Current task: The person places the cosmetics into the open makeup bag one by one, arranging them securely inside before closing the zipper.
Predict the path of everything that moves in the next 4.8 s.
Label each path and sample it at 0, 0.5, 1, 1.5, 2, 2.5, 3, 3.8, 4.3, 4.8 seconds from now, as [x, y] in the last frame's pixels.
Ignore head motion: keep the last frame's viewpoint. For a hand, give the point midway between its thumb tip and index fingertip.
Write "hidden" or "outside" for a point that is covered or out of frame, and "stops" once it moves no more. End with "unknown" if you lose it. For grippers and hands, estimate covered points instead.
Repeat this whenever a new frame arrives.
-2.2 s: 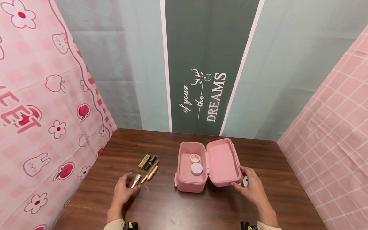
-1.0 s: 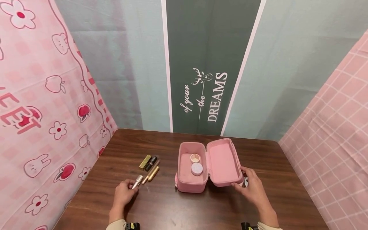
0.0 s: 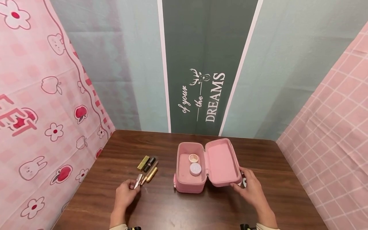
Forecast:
rose-gold lip gloss tube: [138, 181] [138, 178] [142, 178] [154, 173] [169, 169] [176, 164] [180, 160] [180, 149] [182, 148] [184, 163]
left hand: [139, 189] [140, 186] [145, 185] [156, 180] [171, 176] [178, 171] [183, 167] [184, 157] stops

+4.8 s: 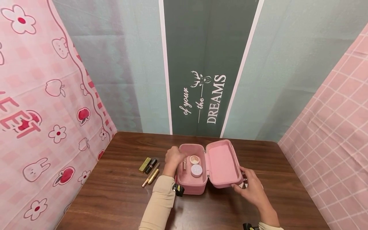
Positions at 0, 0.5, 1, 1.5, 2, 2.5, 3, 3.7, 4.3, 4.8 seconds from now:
left hand: [187, 156] [187, 158] [178, 170] [168, 175] [159, 178] [155, 182] [154, 183] [156, 182] [155, 180] [157, 183]

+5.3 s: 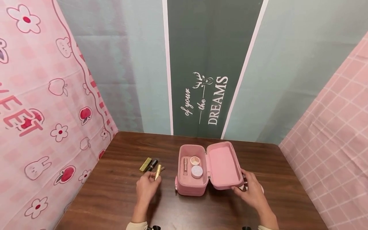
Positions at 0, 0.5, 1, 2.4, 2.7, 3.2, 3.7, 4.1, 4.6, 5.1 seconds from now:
gold lipstick tube: [158, 172] [165, 167] [171, 163] [181, 154] [183, 154] [184, 154] [189, 164] stops
left hand: [160, 179] [167, 175] [174, 170] [185, 161] [187, 161] [187, 160] [186, 159] [187, 160] [186, 162] [179, 170]

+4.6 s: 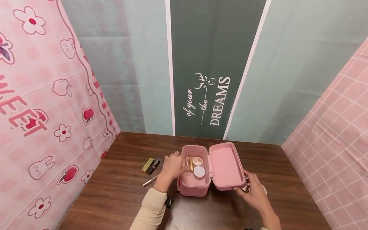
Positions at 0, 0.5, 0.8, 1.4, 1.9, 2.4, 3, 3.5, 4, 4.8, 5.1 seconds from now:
slim bronze makeup pencil: [154, 179] [154, 179] [154, 179] [154, 179] [158, 176] [158, 177] [158, 178] [158, 178] [158, 177] [164, 169] [167, 167]
left hand: [189, 163] [181, 171] [176, 172] [168, 177] [164, 178] [161, 180] [159, 181] [158, 182] [159, 181] [165, 175] [168, 173]

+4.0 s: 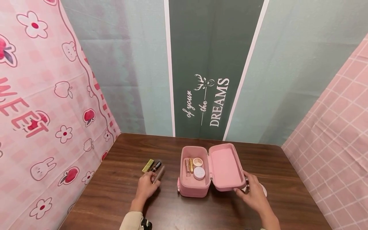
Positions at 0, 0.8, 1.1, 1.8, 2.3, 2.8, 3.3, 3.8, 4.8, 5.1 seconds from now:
slim bronze makeup pencil: [158, 176] [164, 169] [166, 167] [174, 162] [179, 158] [183, 158] [184, 158] [184, 160] hidden hidden
left hand: [159, 182] [165, 176] [168, 173] [177, 168] [182, 164] [186, 163] [188, 163] [188, 164] [192, 171] [192, 171]

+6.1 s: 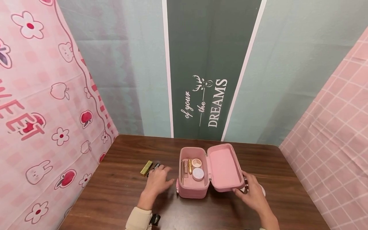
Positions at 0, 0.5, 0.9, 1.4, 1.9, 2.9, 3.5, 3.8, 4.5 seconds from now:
black lipstick tube: [154, 167] [154, 167] [154, 167] [154, 167] [156, 168] [157, 168] [155, 170] [155, 171] [161, 170]
left hand: [175, 176] [169, 178] [162, 178] [158, 176] [159, 174] [157, 175] [156, 176] [158, 178] [164, 176]

